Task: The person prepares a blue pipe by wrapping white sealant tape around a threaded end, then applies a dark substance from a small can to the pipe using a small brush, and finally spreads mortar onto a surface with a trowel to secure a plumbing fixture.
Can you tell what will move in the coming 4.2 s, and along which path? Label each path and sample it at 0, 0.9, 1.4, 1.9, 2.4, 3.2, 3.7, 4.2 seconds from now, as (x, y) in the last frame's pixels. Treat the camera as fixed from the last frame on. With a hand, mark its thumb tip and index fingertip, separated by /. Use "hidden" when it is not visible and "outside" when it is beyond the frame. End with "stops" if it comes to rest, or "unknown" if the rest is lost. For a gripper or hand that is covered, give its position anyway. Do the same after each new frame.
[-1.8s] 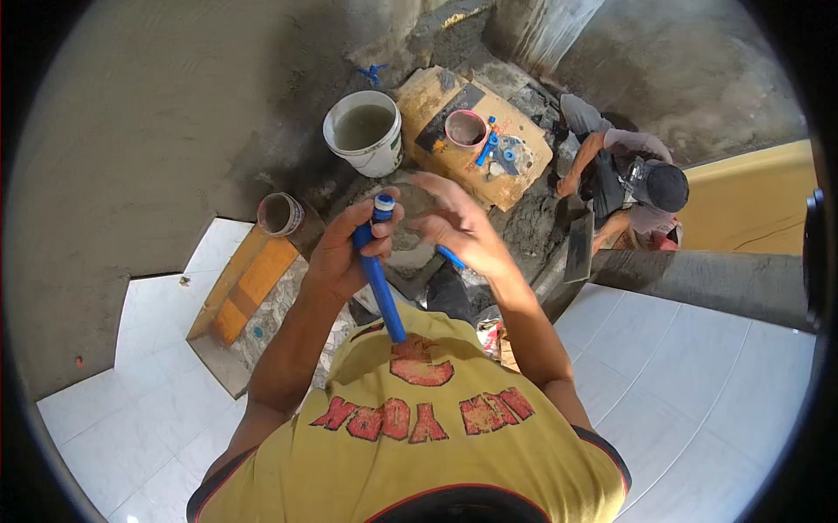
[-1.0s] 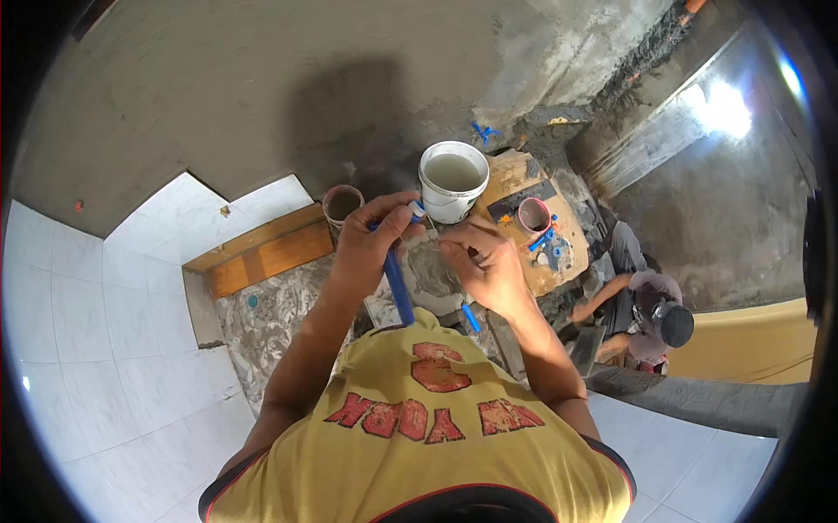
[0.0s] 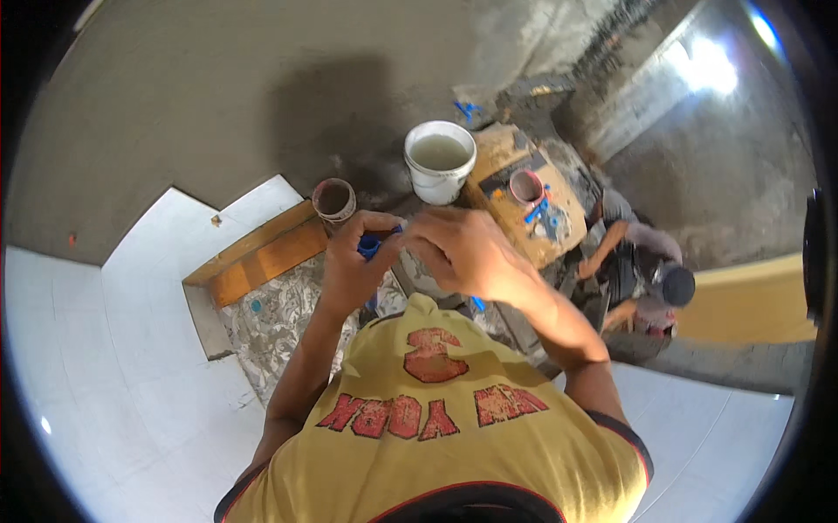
blue pipe with threaded elbow: (371, 261) (416, 276) (462, 297) (464, 309) (468, 296) (463, 278) (490, 261) (514, 223)
blue spool of white sealant tape: (553, 221) (553, 221) (553, 221) (553, 221) (566, 204) (524, 249) (562, 300) (542, 373)
left hand: (397, 235)/(392, 222) (434, 233)/(437, 219) (478, 262)/(481, 258) (468, 292)/(464, 292) (470, 272)/(469, 272) (505, 247)/(504, 250) (526, 250)/(522, 251) (536, 223)/(534, 224)
right hand: (423, 242)/(420, 237) (511, 241)/(496, 259) (503, 340)/(503, 340) (545, 229)/(546, 230) (573, 208)/(566, 204) (524, 257)/(519, 254) (565, 303)/(555, 298) (549, 369)/(540, 371)

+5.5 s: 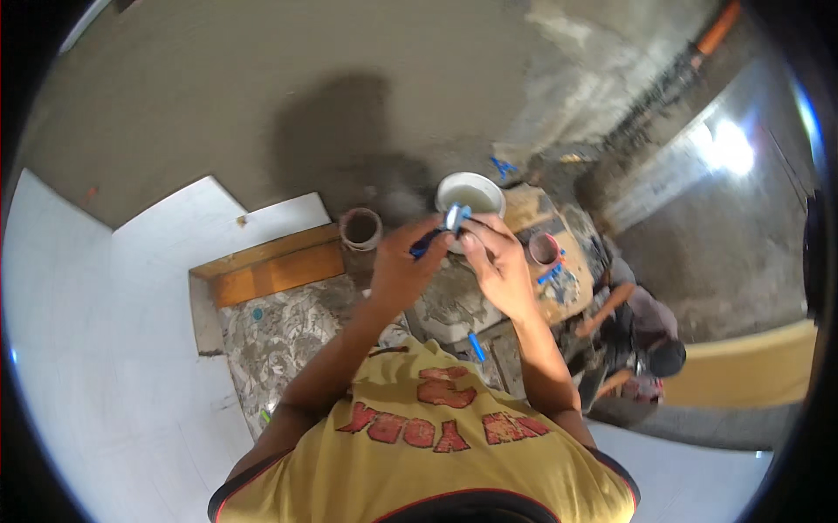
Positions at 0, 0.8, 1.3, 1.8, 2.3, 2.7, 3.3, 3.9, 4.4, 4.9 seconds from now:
blue pipe with threaded elbow: (420, 246) (387, 326) (401, 338) (356, 313) (371, 308) (385, 290) (401, 306) (376, 350) (372, 349) (368, 352)
blue spool of white sealant tape: (456, 218) (393, 257) (415, 266) (380, 275) (429, 270) (441, 268) (456, 238) (408, 296) (378, 305) (378, 301)
left hand: (446, 237)/(443, 221) (384, 264)/(393, 263) (404, 272)/(414, 275) (377, 294)/(370, 281) (401, 292)/(400, 280) (413, 284)/(409, 263) (414, 298)/(414, 289) (375, 293)/(385, 291) (364, 293)/(371, 285) (355, 297)/(361, 288)
right hand: (467, 236)/(463, 224) (466, 351)/(463, 356) (511, 312)/(506, 310) (397, 293)/(390, 273) (433, 289)/(430, 275) (451, 283)/(445, 269) (466, 247)/(453, 235) (425, 282)/(412, 280) (393, 298)/(381, 299) (394, 292)/(381, 294)

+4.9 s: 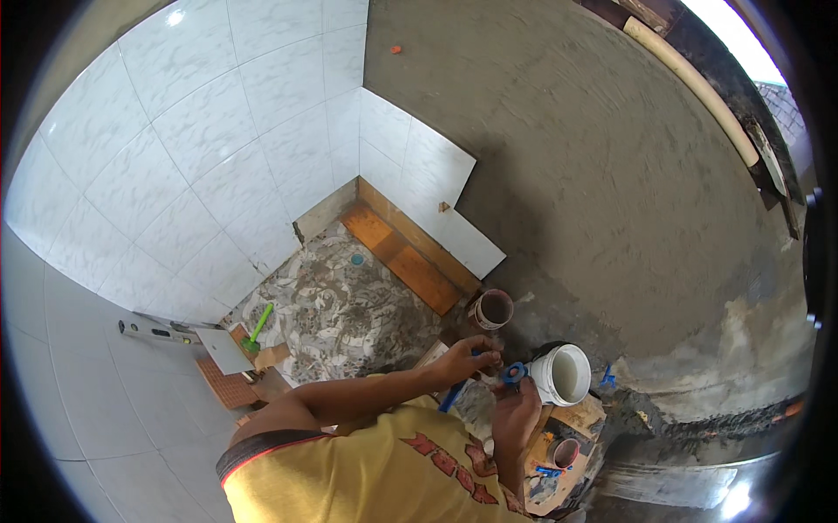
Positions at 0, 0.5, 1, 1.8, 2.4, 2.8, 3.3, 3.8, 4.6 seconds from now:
blue pipe with threaded elbow: (456, 390) (457, 394) (476, 384) (520, 401) (523, 385) (515, 392) (524, 390) (521, 381) (527, 377)
blue spool of white sealant tape: (515, 373) (540, 380) (551, 370) (589, 395) (573, 385) (573, 388) (562, 394) (558, 389) (546, 382)
left hand: (498, 353)/(500, 351) (502, 362)/(500, 360) (519, 364)/(522, 350) (559, 398)/(564, 386) (564, 393)/(582, 374) (566, 393)/(568, 384) (555, 401)/(563, 385) (553, 396)/(560, 382) (538, 394)/(555, 374)
right hand: (529, 379)/(519, 371) (551, 385)/(547, 377) (557, 382)/(555, 374) (584, 406)/(586, 395) (588, 397)/(573, 391) (577, 402)/(587, 389) (571, 406)/(575, 403) (566, 408)/(571, 397) (558, 384)/(568, 374)

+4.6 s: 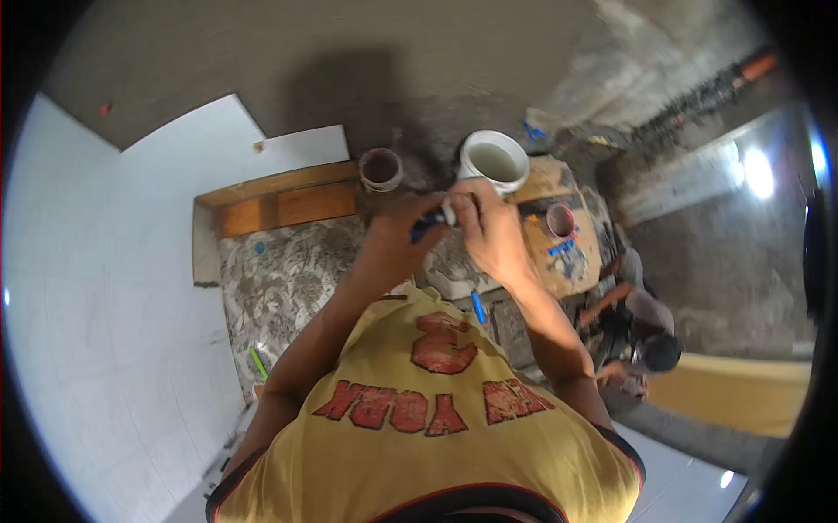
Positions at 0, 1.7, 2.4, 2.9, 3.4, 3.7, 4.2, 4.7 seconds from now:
blue pipe with threaded elbow: (422, 228) (423, 259) (429, 260) (436, 259) (434, 268) (427, 254) (419, 251) (412, 225)
blue spool of white sealant tape: (449, 212) (485, 202) (479, 218) (471, 229) (485, 196) (474, 205) (481, 215) (475, 254)
left hand: (449, 232)/(448, 198) (468, 228)/(471, 212) (438, 184)/(446, 183) (457, 202)/(455, 193) (474, 224)/(473, 219) (470, 227)/(466, 212) (448, 203)/(449, 179) (451, 198)/(444, 185)
right hand: (463, 203)/(464, 185) (525, 217)/(492, 183) (500, 230)/(492, 214) (492, 254)/(480, 242) (495, 194)/(480, 196) (483, 194)/(469, 185) (472, 222)/(479, 180) (469, 262)/(477, 211)

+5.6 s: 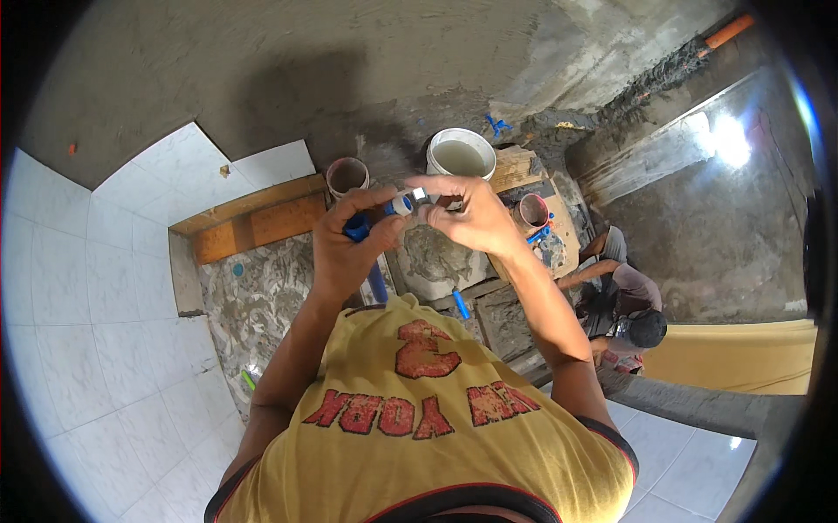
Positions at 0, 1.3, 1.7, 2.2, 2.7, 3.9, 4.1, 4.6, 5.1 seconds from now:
blue pipe with threaded elbow: (371, 259) (401, 251) (369, 236) (359, 201) (377, 240) (436, 236) (402, 265) (407, 323) (411, 336)
blue spool of white sealant tape: (422, 197) (437, 148) (425, 186) (437, 262) (440, 225) (481, 256) (528, 263) (551, 267) (540, 249)
left hand: (400, 220)/(395, 200) (432, 252)/(427, 229) (411, 233)/(409, 208) (396, 193)/(392, 175) (410, 239)/(414, 219) (446, 237)/(452, 223) (429, 246)/(431, 238) (423, 295)/(418, 292) (420, 308)/(412, 306)
right hand: (429, 205)/(411, 186) (431, 137)/(436, 133) (429, 195)/(422, 175) (439, 271)/(435, 240) (450, 210)/(438, 213) (479, 255)/(475, 252) (526, 256)/(521, 255) (553, 259)/(551, 262) (542, 247)/(544, 247)

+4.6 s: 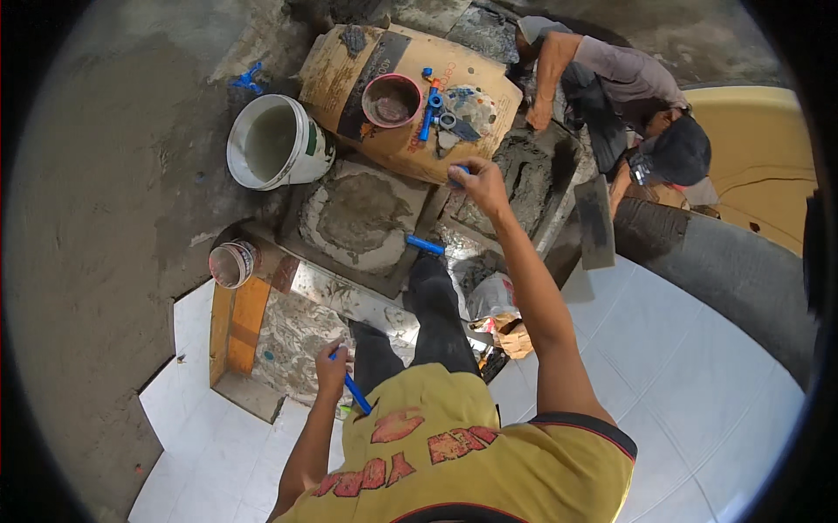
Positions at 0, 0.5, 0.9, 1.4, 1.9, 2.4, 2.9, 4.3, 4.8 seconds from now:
blue pipe with threaded elbow: (352, 386) (366, 390) (369, 387) (370, 381) (372, 382) (371, 378) (364, 371) (207, 502) (215, 508)
blue spool of white sealant tape: (460, 175) (448, 119) (451, 118) (463, 102) (455, 107) (451, 106) (446, 113) stops
left hand: (344, 346)/(343, 337) (356, 351)/(354, 346) (361, 350)/(359, 344) (364, 342)/(361, 337) (363, 346)/(361, 342) (363, 338)/(360, 333) (346, 333)/(347, 330) (202, 498)/(186, 493) (211, 506)/(195, 498)
right hand: (451, 167)/(454, 166) (448, 120)/(452, 113) (451, 114)/(449, 119) (469, 100)/(470, 98) (453, 104)/(455, 97) (451, 105)/(457, 97) (456, 107)/(460, 104) (228, 507)/(202, 504) (218, 511)/(201, 500)

